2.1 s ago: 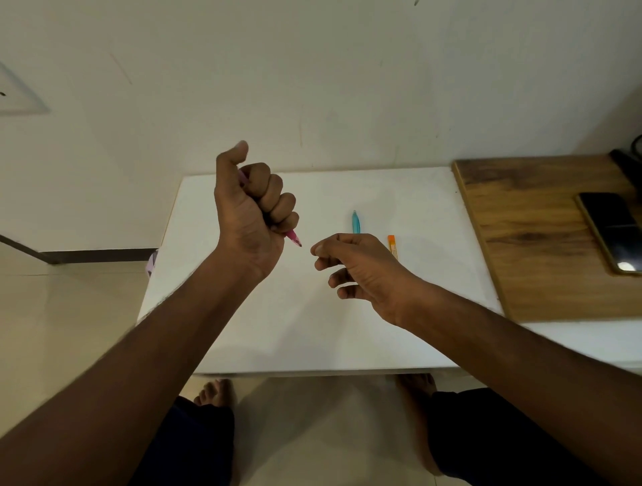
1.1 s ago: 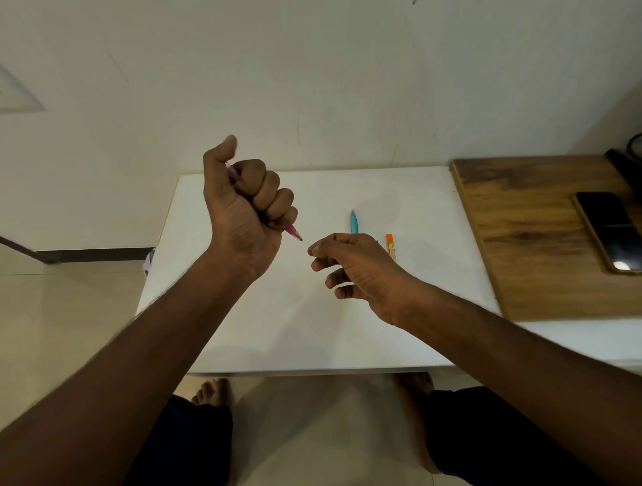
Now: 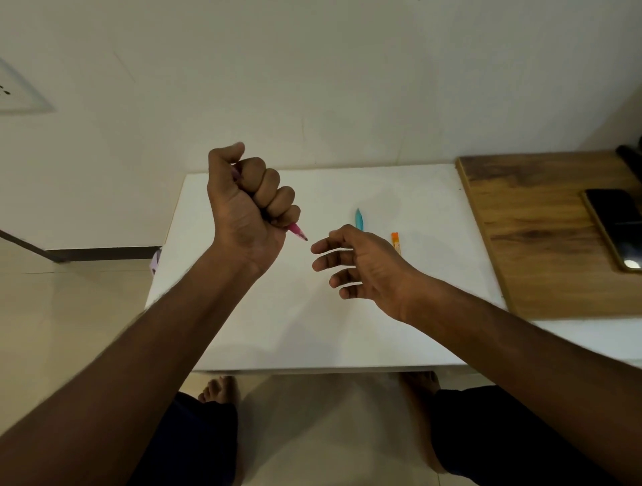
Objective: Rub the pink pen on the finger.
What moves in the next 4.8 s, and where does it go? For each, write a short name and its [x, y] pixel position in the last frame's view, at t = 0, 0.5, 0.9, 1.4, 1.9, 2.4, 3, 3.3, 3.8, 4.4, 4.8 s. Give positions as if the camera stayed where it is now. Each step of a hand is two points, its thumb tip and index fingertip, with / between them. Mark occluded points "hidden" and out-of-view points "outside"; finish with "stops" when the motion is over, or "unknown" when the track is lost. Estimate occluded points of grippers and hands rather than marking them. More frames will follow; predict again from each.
pink pen: [267, 202] [266, 205] [266, 205] [297, 210] [331, 210] [398, 194] [402, 188] stops
left hand: [246, 149]/[238, 198] [242, 149]/[239, 199] [238, 159]/[240, 197] [282, 164]/[289, 197] [328, 177]/[336, 168] [333, 231]/[355, 244] [361, 251]/[363, 244] [361, 250]/[364, 242] [361, 252]/[364, 243] [364, 251]/[365, 238] [363, 254]/[364, 245]
right hand: [334, 234]/[312, 254] [331, 237]/[312, 257] [330, 240]/[312, 258] [343, 207]/[324, 217] [335, 191]/[320, 181] [423, 143]/[418, 191] [427, 138]/[424, 180] [437, 135]/[428, 177] [430, 133]/[424, 178] [429, 133]/[423, 178] [432, 134]/[428, 179]

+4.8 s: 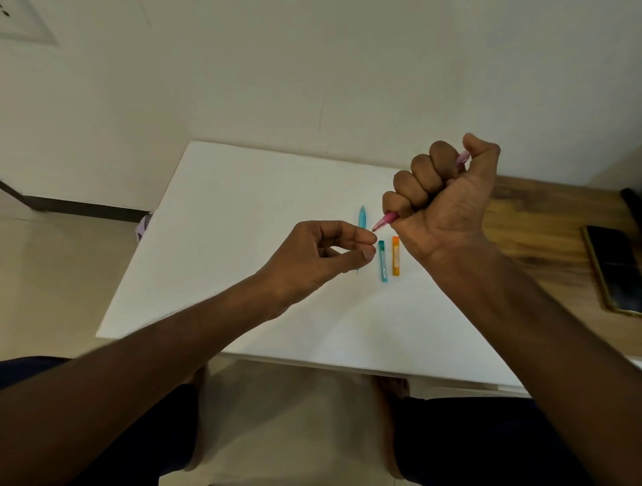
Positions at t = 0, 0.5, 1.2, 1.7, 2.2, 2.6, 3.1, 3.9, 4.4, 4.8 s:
left hand: [367, 252]/[370, 242] [365, 253]/[366, 254] [368, 239]/[367, 241] [369, 245]/[367, 241] [369, 251]/[369, 246] [369, 253]/[368, 250] [370, 257]/[369, 254] [368, 237]/[367, 242] [371, 240]/[369, 243] [372, 251]/[370, 243]

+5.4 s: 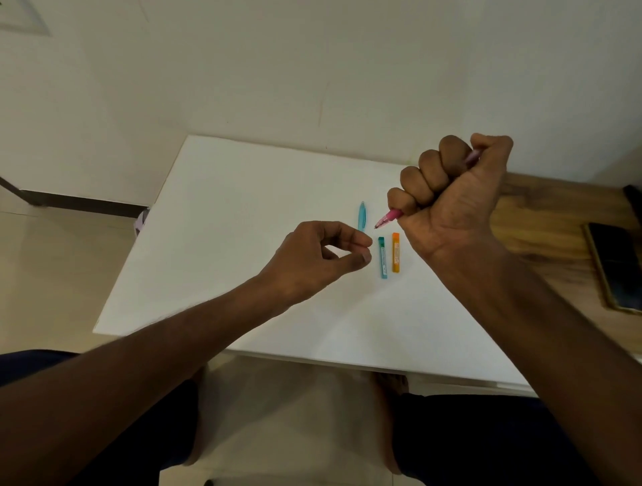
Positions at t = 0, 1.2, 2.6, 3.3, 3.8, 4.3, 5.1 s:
pink pen: [428, 188] [431, 188] [420, 193] [459, 154] [431, 157] [499, 86] hidden
left hand: [368, 253]/[367, 244] [371, 250]/[371, 244] [367, 236]/[369, 248] [342, 233]/[348, 241] [350, 233]/[352, 242] [357, 239]/[360, 251] unknown
right hand: [462, 139]/[457, 182] [464, 141]/[460, 182] [455, 141]/[440, 189] [524, 76]/[494, 144] [474, 81]/[466, 140] outside/[567, 49] unknown

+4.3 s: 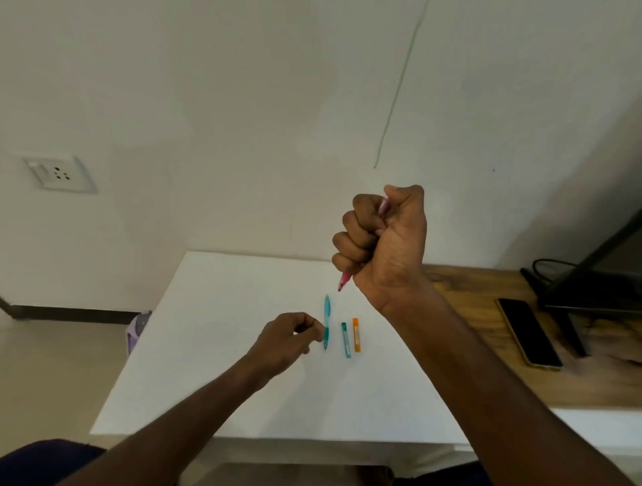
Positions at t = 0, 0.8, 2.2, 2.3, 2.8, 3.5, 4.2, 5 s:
left hand: [320, 325]/[323, 334] [185, 209]/[332, 211] unknown

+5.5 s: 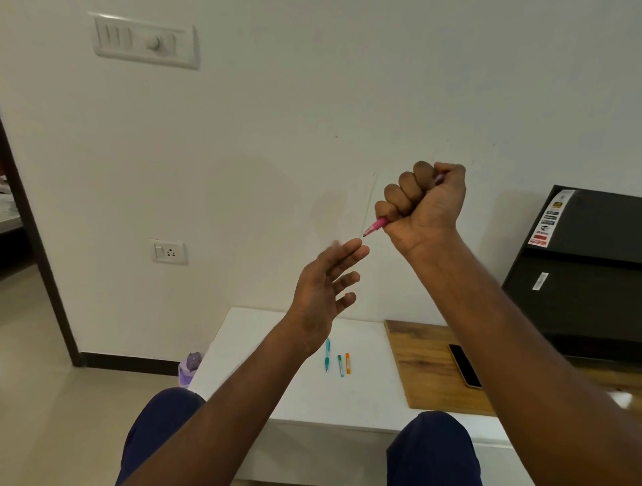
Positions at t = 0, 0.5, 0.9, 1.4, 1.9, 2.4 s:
pink pen: [404, 205] [403, 209] [399, 223] [396, 225] [392, 230] [366, 244]
left hand: [337, 241]/[362, 245] [359, 240]/[360, 239] [354, 248]/[361, 250] [354, 256]/[365, 259] [352, 260]/[361, 259] [355, 263]/[362, 261]
right hand: [429, 170]/[432, 197] [429, 174]/[428, 201] [420, 192]/[422, 215] [417, 197]/[420, 219] [411, 192]/[412, 217] [373, 210]/[358, 203]

